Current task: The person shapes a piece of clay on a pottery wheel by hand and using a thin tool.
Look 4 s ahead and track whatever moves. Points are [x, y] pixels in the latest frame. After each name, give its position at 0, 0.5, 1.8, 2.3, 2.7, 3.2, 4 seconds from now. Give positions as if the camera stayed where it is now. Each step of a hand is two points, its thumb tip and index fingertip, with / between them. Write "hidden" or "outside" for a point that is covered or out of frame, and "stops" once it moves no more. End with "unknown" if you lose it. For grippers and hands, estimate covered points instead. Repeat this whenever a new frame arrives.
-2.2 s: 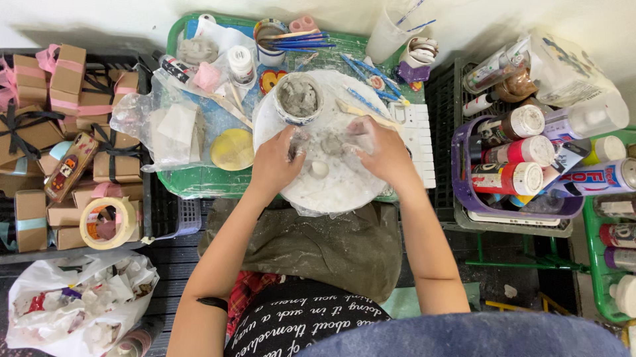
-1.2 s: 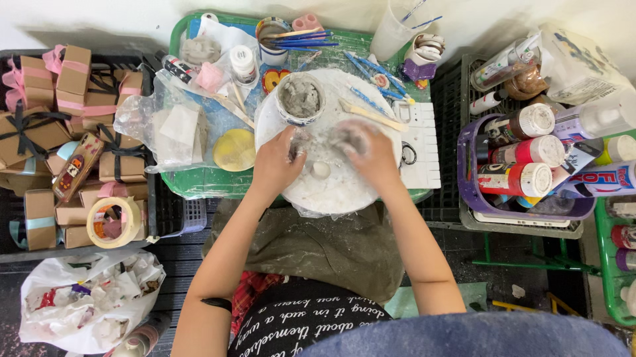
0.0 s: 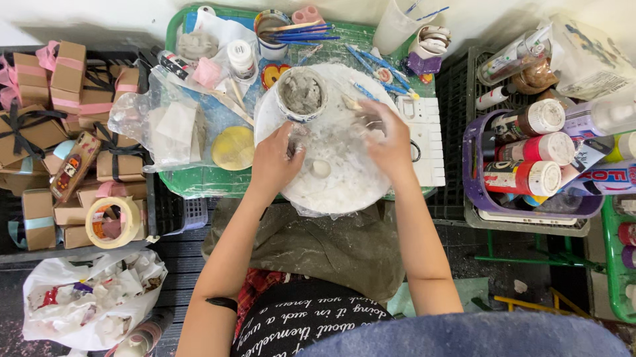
grey lump of clay: [374, 126] [349, 136] [359, 139] [348, 131] [360, 129] [392, 159] [391, 165]
left hand: [302, 148]/[293, 121] [302, 147]/[293, 121] [304, 151]/[294, 124] [292, 140]/[294, 128] [289, 144]/[293, 129] [363, 195]/[362, 167] [382, 175]/[385, 153]
right hand: [361, 131]/[363, 105] [340, 141]/[332, 130] [353, 139]/[347, 126] [331, 134]/[330, 125] [350, 124]/[342, 118] [390, 158]/[394, 144] [387, 172]/[392, 150]

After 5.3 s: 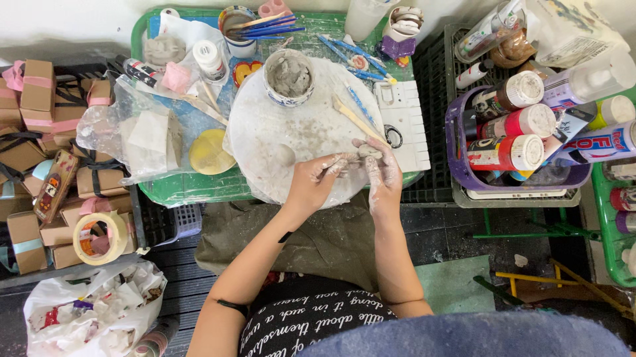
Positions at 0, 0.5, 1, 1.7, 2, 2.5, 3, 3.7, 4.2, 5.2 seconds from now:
grey lump of clay: [369, 153] [371, 155] [370, 166] [360, 163] [381, 152] [377, 156] [377, 156] [375, 156] [373, 165] [389, 160]
left hand: [335, 170]/[349, 158] [342, 157]/[352, 150] [328, 154]/[345, 143] [334, 155]/[339, 131] [308, 140]/[348, 136] [318, 147]/[348, 132] [315, 144]/[353, 138] [326, 162]/[336, 144] [313, 150]/[355, 144] [316, 161]/[341, 134]
right hand: [367, 158]/[366, 140] [367, 163]/[379, 138] [357, 167]/[369, 149] [365, 168]/[360, 150] [392, 153]/[384, 145] [368, 152]/[367, 143] [370, 157]/[371, 143] [371, 154]/[373, 138] [362, 164]/[371, 154] [384, 150]/[385, 148]

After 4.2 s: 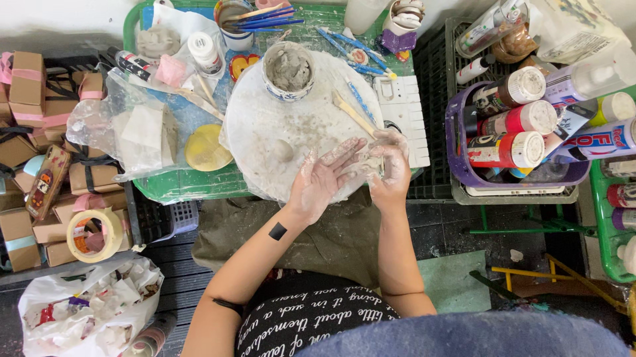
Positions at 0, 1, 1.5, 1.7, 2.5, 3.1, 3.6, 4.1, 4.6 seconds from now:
grey lump of clay: [375, 164] [390, 159] [375, 168] [352, 173] [352, 161] [342, 157] [357, 167] [359, 168] [345, 156]
left hand: [313, 148]/[356, 142] [317, 159]/[342, 132] [319, 154]/[367, 147] [329, 192]/[356, 155] [342, 162]/[342, 132] [344, 178]/[338, 139] [351, 184]/[352, 161] [351, 184]/[349, 169] [342, 167]/[340, 146]
right hand: [363, 163]/[372, 152] [385, 148]/[387, 146] [365, 166]/[378, 146] [345, 175]/[362, 140] [360, 155]/[352, 146] [378, 158]/[367, 155] [360, 159]/[356, 154] [358, 162]/[361, 162] [368, 162]/[362, 144]

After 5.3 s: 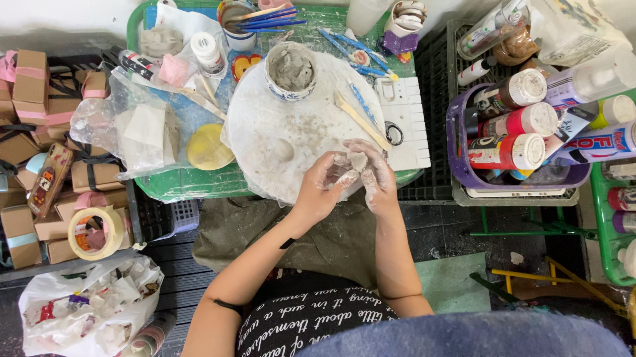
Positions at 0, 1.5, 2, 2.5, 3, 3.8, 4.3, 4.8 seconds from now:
grey lump of clay: [357, 162] [364, 167] [353, 159] [362, 171] [355, 154] [362, 166] [359, 162] [365, 175]
left hand: [352, 178]/[352, 162] [354, 183]/[350, 171] [340, 164]/[341, 162] [359, 182]/[356, 172] [356, 161]/[343, 152] [354, 175]/[350, 167] [350, 172]/[350, 158] [356, 185]/[354, 175]
right hand: [362, 172]/[354, 153] [372, 156]/[376, 158] [369, 171]/[364, 141] [368, 178]/[371, 137] [370, 155]/[376, 139] [370, 158]/[366, 148] [376, 161]/[371, 149] [359, 175]/[371, 167]

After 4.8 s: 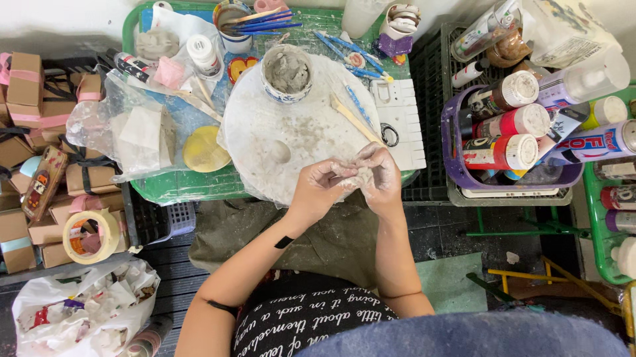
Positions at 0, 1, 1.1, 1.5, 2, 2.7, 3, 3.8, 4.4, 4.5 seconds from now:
grey lump of clay: [362, 176] [353, 170] [352, 167] [350, 173] [358, 180] [332, 176] [334, 173] [340, 164] stops
left hand: [353, 186]/[351, 176] [342, 183]/[334, 175] [342, 182]/[331, 171] [346, 186]/[337, 165] [353, 189]/[356, 171] [339, 175]/[342, 160] [337, 168]/[349, 143] [355, 176]/[354, 169] [342, 162]/[348, 149] [338, 163]/[348, 144]
right hand: [356, 176]/[368, 168] [381, 175]/[368, 156] [395, 162]/[372, 148] [405, 150]/[388, 162] [375, 151]/[362, 152] [413, 148]/[400, 128] [430, 159]/[404, 135] [368, 190]/[383, 141] [432, 165]/[425, 142] [436, 159]/[426, 140]

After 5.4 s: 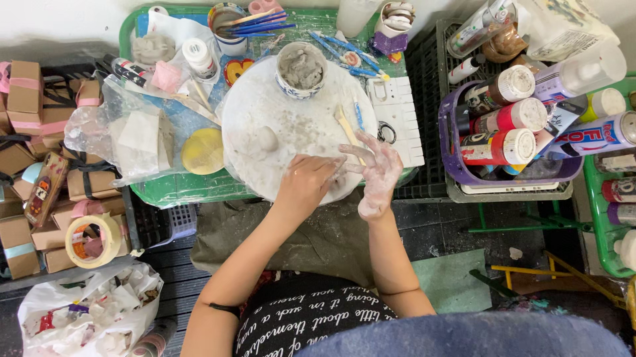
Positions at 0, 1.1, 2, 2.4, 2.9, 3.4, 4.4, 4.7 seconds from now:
grey lump of clay: [336, 177] [312, 175] [287, 180] [299, 181] [315, 182] [310, 183] [330, 176] [326, 174]
left hand: [334, 177]/[342, 160] [315, 177]/[311, 165] [275, 178]/[279, 162] [280, 186]/[279, 171] [309, 197]/[310, 170] [309, 186]/[307, 176] [328, 181]/[323, 167] [314, 182]/[320, 166]
right hand: [374, 211]/[388, 144] [340, 157]/[342, 138] [303, 186]/[291, 171] [324, 192]/[326, 179] [320, 190]/[325, 168] [326, 184]/[324, 177] [344, 168]/[341, 164] [334, 176]/[334, 163]

